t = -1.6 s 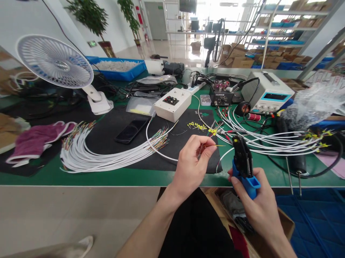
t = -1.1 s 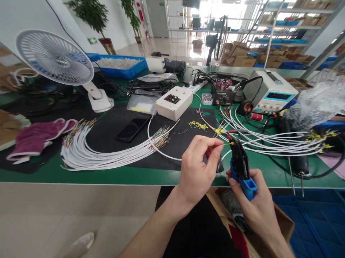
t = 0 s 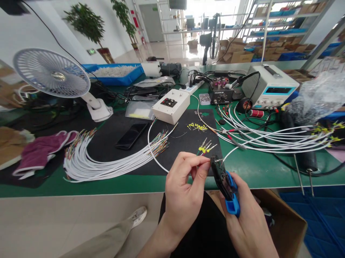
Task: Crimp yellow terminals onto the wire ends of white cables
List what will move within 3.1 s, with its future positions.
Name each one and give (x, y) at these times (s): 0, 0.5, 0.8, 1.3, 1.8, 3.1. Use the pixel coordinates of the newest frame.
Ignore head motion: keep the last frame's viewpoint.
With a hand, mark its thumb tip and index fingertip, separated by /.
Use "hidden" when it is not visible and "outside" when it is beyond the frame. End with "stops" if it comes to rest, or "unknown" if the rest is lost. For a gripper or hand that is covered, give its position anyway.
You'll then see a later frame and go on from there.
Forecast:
blue-handled crimping tool: (226, 188) (227, 190) (227, 189) (229, 180) (232, 177) (236, 169)
white cable: (163, 168) (163, 171) (162, 171) (161, 172) (159, 177) (189, 166)
left hand: (206, 166)/(210, 163) (207, 170)/(211, 167) (207, 168)/(211, 166) (212, 166)/(217, 164) (212, 164)/(216, 161) (231, 192)/(231, 174)
right hand: (229, 202)/(226, 175) (229, 201)/(225, 175) (227, 199)/(224, 178) (220, 185)/(225, 179) (225, 183)/(225, 171) (257, 169)/(252, 163)

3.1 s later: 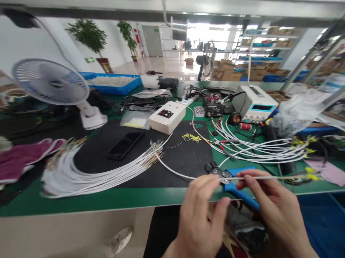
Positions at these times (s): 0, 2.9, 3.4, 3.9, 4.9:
white cable: hidden hidden (97, 203) outside (158, 254)
left hand: (223, 202)/(222, 183) (141, 162)/(142, 160) (144, 175)/(147, 166) unknown

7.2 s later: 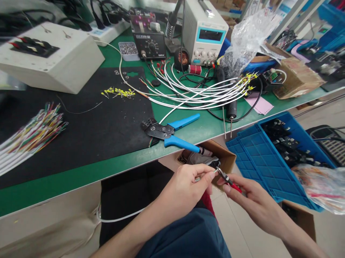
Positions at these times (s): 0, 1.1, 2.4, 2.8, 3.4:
white cable: (127, 216) (123, 217) hidden hidden (21, 146)
red-handled wire cutters: (231, 184) (231, 184) (196, 110) (181, 101) (178, 104)
right hand: (224, 188)/(213, 182) (223, 188)/(220, 193) (194, 117)/(196, 107) (177, 107)/(178, 98) (168, 152)/(178, 142)

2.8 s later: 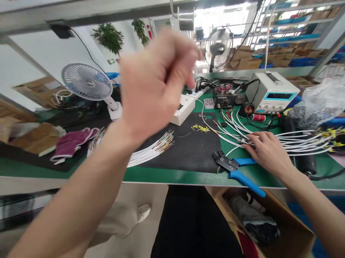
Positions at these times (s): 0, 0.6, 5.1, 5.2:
blue-handled crimping tool: (234, 168) (235, 169) (240, 214) (244, 206)
right hand: (245, 146)/(246, 139) (234, 181)/(243, 175) (231, 226)/(226, 204) (240, 216)/(233, 192)

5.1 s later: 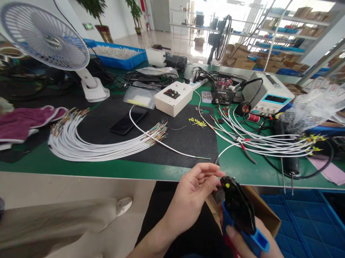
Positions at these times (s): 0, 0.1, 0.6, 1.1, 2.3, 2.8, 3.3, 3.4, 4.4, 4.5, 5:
blue-handled crimping tool: (240, 216) (243, 207) (241, 191) (258, 167) (254, 167) (256, 172) (245, 178) (239, 187) (232, 199) (230, 199) (227, 199)
white cable: (161, 144) (161, 144) (161, 144) (161, 144) (174, 158) (172, 161) (169, 155) (167, 150) (168, 154) stops
yellow terminal: (227, 185) (231, 180) (246, 158) (259, 138) (254, 132) (259, 137) (239, 144) (232, 153) (220, 170) (218, 171) hidden
left hand: (219, 177)/(219, 172) (211, 173)/(212, 171) (203, 172)/(204, 173) (196, 140)/(196, 140) (213, 180)/(221, 180) (218, 184)/(224, 185) (213, 171)/(219, 168) (215, 166)/(222, 161) (214, 174)/(222, 172) (214, 176)/(222, 174) (211, 176)/(219, 175)
right hand: (231, 230)/(226, 206) (238, 217)/(233, 192) (253, 200)/(242, 173) (242, 171)/(240, 165) (226, 177)/(226, 176) (225, 185)/(225, 180) (230, 186)/(225, 186) (229, 192)/(226, 189) (224, 204)/(224, 184) stops

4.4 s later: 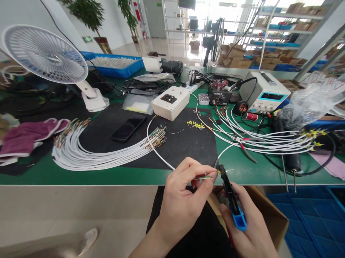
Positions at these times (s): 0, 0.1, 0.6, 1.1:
left hand: (211, 177)/(218, 175) (211, 178)/(218, 176) (208, 179)/(216, 178) (207, 183)/(217, 177)

